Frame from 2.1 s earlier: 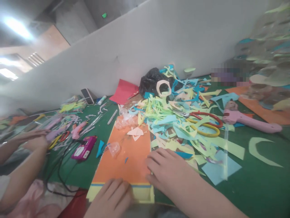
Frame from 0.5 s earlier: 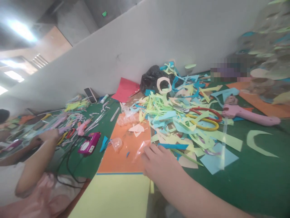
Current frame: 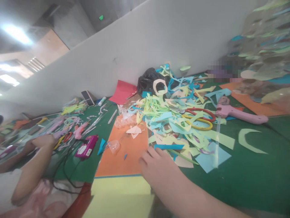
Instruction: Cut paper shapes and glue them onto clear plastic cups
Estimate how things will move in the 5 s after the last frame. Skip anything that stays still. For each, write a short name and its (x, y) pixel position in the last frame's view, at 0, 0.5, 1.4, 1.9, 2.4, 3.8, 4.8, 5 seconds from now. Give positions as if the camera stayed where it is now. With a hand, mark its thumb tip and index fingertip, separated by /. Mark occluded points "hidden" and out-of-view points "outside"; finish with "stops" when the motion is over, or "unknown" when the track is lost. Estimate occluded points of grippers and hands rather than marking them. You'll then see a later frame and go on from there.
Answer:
yellow paper sheet: hidden (150, 145) (169, 121) (169, 113) (171, 101) (160, 98) (159, 92) (158, 92)
right hand: (143, 167)/(143, 167) (216, 124)/(186, 125) (175, 165)/(165, 139) (179, 139)/(177, 140) (207, 105)/(200, 110) (194, 107)/(192, 114) (198, 100)/(196, 97) (200, 99)/(198, 86)

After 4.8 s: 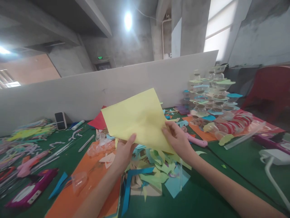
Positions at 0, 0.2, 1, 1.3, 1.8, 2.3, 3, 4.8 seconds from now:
yellow paper sheet: (137, 121) (136, 121) (142, 130) (143, 131) (142, 131) (143, 130) (145, 127) (150, 116)
left hand: (136, 133)/(133, 126) (133, 131)/(131, 126) (138, 133)/(134, 127) (137, 134)/(131, 129) (135, 132)/(129, 128) (138, 132)/(130, 128) (130, 129)/(132, 134) (130, 133)/(128, 134)
right hand: (163, 128)/(163, 127) (162, 128)/(163, 119) (160, 130)/(160, 134) (159, 133)/(158, 137) (158, 133)/(158, 137) (157, 130)/(159, 139) (161, 129)/(163, 137) (150, 147)/(147, 141)

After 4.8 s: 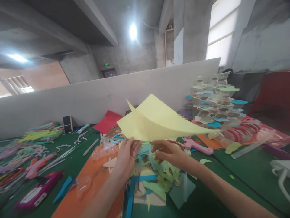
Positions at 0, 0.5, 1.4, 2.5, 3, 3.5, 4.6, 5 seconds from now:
yellow paper sheet: (154, 121) (175, 129) (183, 130) (144, 118) (147, 122) (140, 131) (136, 126) (136, 126)
left hand: (134, 137)/(132, 138) (150, 144)/(152, 144) (145, 139)/(147, 144) (130, 132)/(127, 133) (123, 130)/(123, 130) (129, 129)/(128, 126) (133, 136)/(130, 131) (132, 136)/(128, 131)
right hand: (154, 152)/(151, 147) (157, 145)/(164, 158) (161, 139)/(169, 154) (185, 119)/(183, 125) (180, 121)/(177, 132) (159, 157)/(159, 161) (170, 147)/(171, 146) (172, 135)/(173, 138)

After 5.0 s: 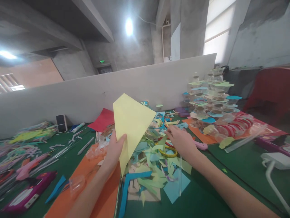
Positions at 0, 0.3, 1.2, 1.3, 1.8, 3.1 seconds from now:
yellow paper sheet: (130, 124) (129, 124) (126, 124) (127, 124) (128, 123) (125, 123)
scissors with red and yellow handles: (166, 147) (166, 147) (161, 146) (161, 146) (160, 142) (170, 134)
right hand: (167, 132)/(169, 135) (170, 123)/(173, 128) (163, 146)/(167, 141) (164, 148)/(167, 143) (171, 143)/(167, 144) (174, 139)/(174, 127)

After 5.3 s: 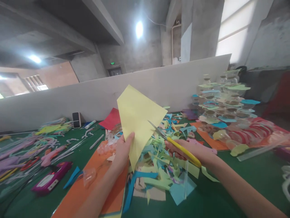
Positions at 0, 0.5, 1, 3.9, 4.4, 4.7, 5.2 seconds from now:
yellow paper sheet: (137, 119) (138, 117) (141, 118) (152, 135) (153, 138) (155, 139) (157, 142)
left hand: (134, 132)/(134, 132) (135, 132)/(134, 131) (136, 133)/(135, 132) (148, 142)/(147, 139) (150, 144)/(149, 141) (151, 146)/(150, 144) (152, 148)/(152, 145)
right hand: (162, 144)/(172, 154) (164, 145)/(173, 154) (165, 147)/(175, 153) (160, 144)/(168, 148) (160, 142)/(168, 149) unknown

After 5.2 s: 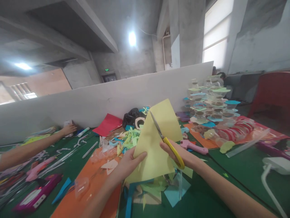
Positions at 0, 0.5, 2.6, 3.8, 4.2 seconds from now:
yellow paper sheet: (152, 145) (153, 148) (145, 150) (141, 145) (150, 149)
scissors with red and yellow handles: (168, 142) (168, 142) hidden (163, 162) (163, 162)
left hand: (147, 152)/(147, 149) (148, 153)/(149, 151) (145, 148)/(144, 147) (137, 139)/(136, 138) (153, 153)/(143, 136)

